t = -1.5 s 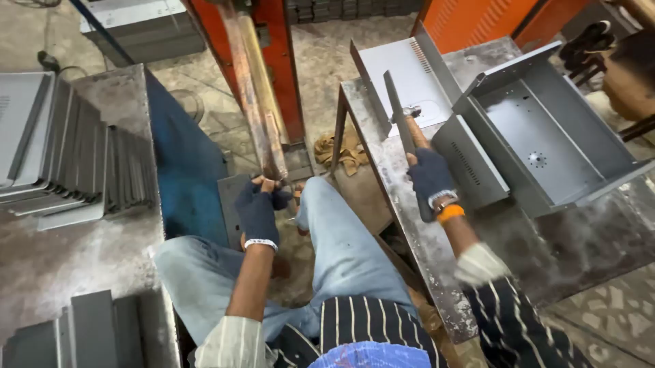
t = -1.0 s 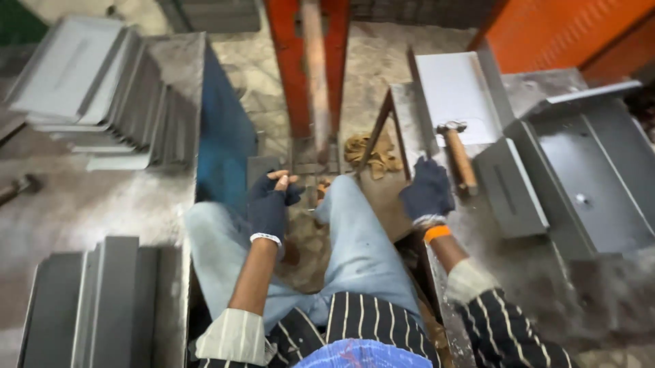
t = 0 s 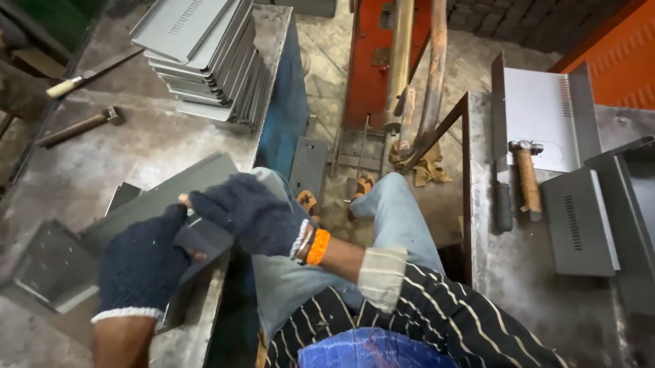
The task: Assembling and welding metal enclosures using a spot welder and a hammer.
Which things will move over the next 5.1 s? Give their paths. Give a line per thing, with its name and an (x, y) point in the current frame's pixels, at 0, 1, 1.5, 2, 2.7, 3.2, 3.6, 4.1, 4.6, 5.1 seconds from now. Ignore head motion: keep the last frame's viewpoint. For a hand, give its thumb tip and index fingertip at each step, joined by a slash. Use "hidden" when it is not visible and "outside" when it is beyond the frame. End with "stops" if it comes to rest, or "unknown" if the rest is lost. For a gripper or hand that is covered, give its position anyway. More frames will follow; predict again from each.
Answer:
grey folded sheet-metal enclosure body: (133, 245) (578, 162) (476, 118) (483, 110) (482, 113) (488, 111) (478, 109) (478, 105) (486, 96) (516, 50)
grey vented end panel: (182, 20) (182, 20) (182, 20) (223, 44) (302, 173) (298, 157) (355, 171) (359, 157) (370, 154) (383, 103)
left hand: (199, 249)/(183, 215) (477, 197)/(476, 192) (327, 103)/(325, 107) (263, 44)/(251, 42) (313, 194)/(323, 189) (338, 168)/(356, 162) (342, 156)/(359, 181) (348, 137)/(371, 137) (409, 205)/(364, 140) (417, 181)/(376, 103)
right hand: (228, 228)/(187, 196) (488, 207)/(475, 196) (421, 202)/(434, 180) (425, 191)/(429, 177) (419, 203)/(433, 180) (430, 195)/(442, 176) (419, 216)/(429, 181) (426, 216)/(430, 182) (442, 196)/(439, 182) (459, 141)/(451, 133)

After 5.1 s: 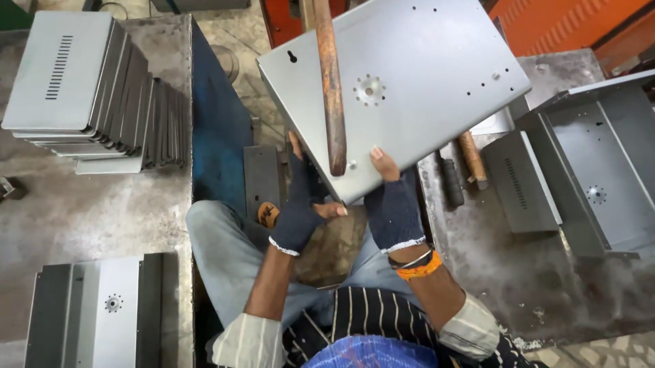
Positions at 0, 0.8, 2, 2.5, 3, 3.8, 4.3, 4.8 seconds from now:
ball-peen hammer with light wooden handle: (470, 150) (470, 150) (470, 150) (470, 150) (470, 150) (470, 150) (480, 148) (468, 224)
grey folded sheet-metal enclosure body: (394, 87) (394, 80) (386, 100) (391, 98) (389, 94) (376, 100) (348, 123) (352, 125)
grey vented end panel: (297, 133) (294, 122) (361, 195) (367, 192) (370, 191) (377, 203) (377, 217) (371, 219)
left hand: (348, 213)/(287, 137) (341, 201)/(287, 123) (296, 169)/(310, 158) (303, 170)/(315, 150) (302, 169)/(310, 156) (281, 171)/(286, 142) (299, 173)/(297, 163) (297, 173)/(293, 164)
right hand: (379, 161)/(373, 150) (365, 167)/(365, 145) (449, 141)/(441, 117) (451, 142)/(443, 128) (453, 136)/(440, 126) (451, 135)/(436, 133) (457, 151)/(475, 138) (454, 194)/(450, 192)

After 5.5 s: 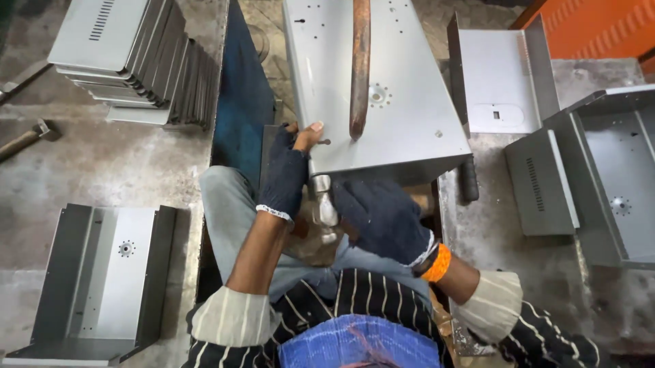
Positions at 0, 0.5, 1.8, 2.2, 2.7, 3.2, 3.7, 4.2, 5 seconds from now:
ball-peen hammer with light wooden handle: (353, 210) (344, 237) (344, 197) (360, 205) (480, 128) (501, 113) stops
grey folded sheet-metal enclosure body: (377, 87) (376, 82) (359, 81) (354, 80) (368, 81) (378, 86) (422, 63) (409, 60) (375, 54)
grey vented end panel: (389, 174) (379, 173) (395, 162) (372, 170) (372, 172) (369, 178) (412, 159) (413, 154) (359, 155)
left hand: (318, 128)/(311, 129) (315, 123)/(315, 127) (304, 130)/(302, 118) (303, 128)/(292, 118) (301, 125)/(301, 116) (298, 126)/(291, 104) (365, 150)/(338, 98) (366, 157)/(329, 116) (307, 152)/(284, 113)
right hand: (343, 235)/(334, 194) (350, 235)/(342, 206) (343, 208)/(348, 172) (356, 207)/(354, 192) (472, 140)/(488, 126) (434, 103)/(420, 104) (483, 84)/(468, 84) (474, 73)/(456, 72) (432, 95)/(412, 92)

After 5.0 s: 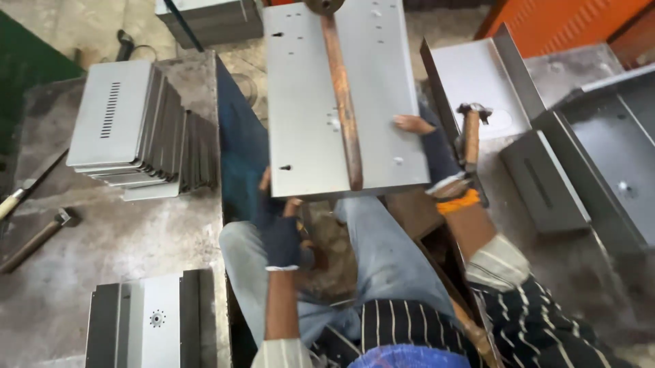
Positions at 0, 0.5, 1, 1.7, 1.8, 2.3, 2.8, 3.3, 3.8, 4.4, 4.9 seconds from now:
grey folded sheet-metal enclosure body: (343, 102) (321, 103) (353, 107) (400, 166) (405, 149) (414, 126) (418, 128) (422, 122) (423, 133) (423, 129) (425, 120)
grey vented end panel: (350, 193) (325, 193) (349, 193) (326, 180) (324, 176) (319, 179) (329, 181) (329, 178) (334, 190) stops
left hand: (302, 201)/(273, 171) (267, 199)/(250, 180) (293, 189)/(263, 167) (330, 155)/(317, 133) (328, 161)/(309, 130) (326, 172)/(306, 135) (337, 178)/(311, 144) (336, 178)/(309, 141) (340, 192)/(316, 152) (342, 196)/(319, 156) (344, 192)/(318, 157)
right hand: (403, 126)/(384, 125) (372, 130)/(362, 114) (408, 131)/(394, 126) (352, 127)/(371, 139) (347, 124)/(368, 138) (352, 135)/(361, 134) (347, 126)/(375, 135) (346, 120)/(368, 131) (347, 135)/(374, 144) (348, 139)/(375, 143) (367, 150)/(377, 144)

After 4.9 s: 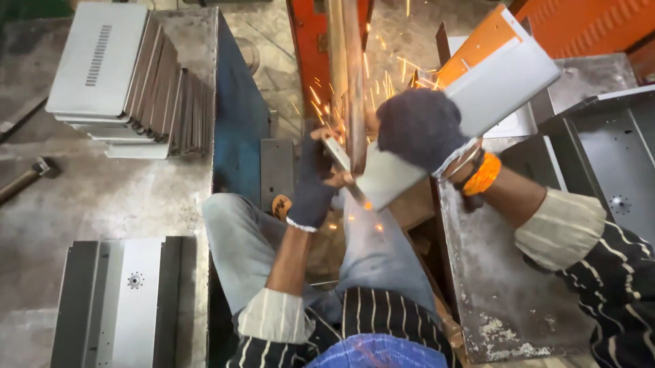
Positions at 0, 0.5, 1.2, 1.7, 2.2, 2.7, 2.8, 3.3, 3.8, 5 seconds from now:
ball-peen hammer with light wooden handle: (491, 141) (491, 141) hidden hidden hidden hidden (493, 106) (516, 239) (503, 360) (538, 274)
grey folded sheet-metal enclosure body: (450, 114) (442, 109) (456, 130) (450, 205) (462, 202) (433, 190) (428, 183) (444, 159) (454, 146) (472, 136)
grey vented end panel: (345, 172) (334, 159) (346, 184) (334, 235) (352, 249) (349, 249) (348, 245) (377, 230) (391, 215) (420, 214)
left hand: (353, 178)/(331, 137) (331, 145)/(322, 113) (284, 150)/(327, 130) (297, 181)/(317, 188) (321, 176)/(320, 206) (312, 186)/(309, 218) (310, 183)/(307, 214) (336, 177)/(344, 179) (367, 174)/(375, 176) (395, 190)/(399, 187)
right hand: (384, 138)/(395, 133) (372, 105)/(384, 104) (383, 142)/(394, 143) (374, 185)/(396, 202) (388, 195)/(418, 222) (480, 144)/(486, 143) (474, 138)/(478, 138) (503, 223)/(502, 228) (495, 353)/(506, 326) (508, 281)/(556, 251)

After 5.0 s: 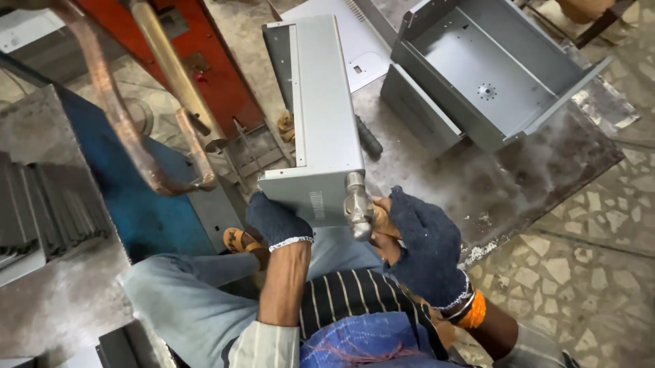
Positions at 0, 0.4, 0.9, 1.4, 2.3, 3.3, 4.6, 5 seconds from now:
ball-peen hammer with light wooden handle: (384, 220) (404, 246) (410, 208) (427, 198) hidden (339, 99) stops
grey folded sheet-metal enclosure body: (319, 107) (340, 105) (339, 100) (335, 99) (304, 161) (202, 280) (57, 218) (61, 217)
grey vented end panel: (312, 199) (326, 196) (329, 190) (330, 189) (290, 250) (273, 249) (205, 198) (208, 201)
left hand: (276, 190)/(282, 184) (273, 178)/(284, 175) (282, 177)/(289, 173) (294, 182)/(294, 180) (225, 208)/(237, 220) (158, 239)/(177, 256) (120, 158)/(111, 177) (122, 161)/(111, 179)
right hand: (375, 234)/(389, 191) (389, 241)/(402, 208) (399, 212)/(407, 184) (442, 178)/(420, 177) (353, 152)/(348, 147) (343, 154)/(318, 151) (193, 205)/(194, 147) (198, 204)/(195, 153)

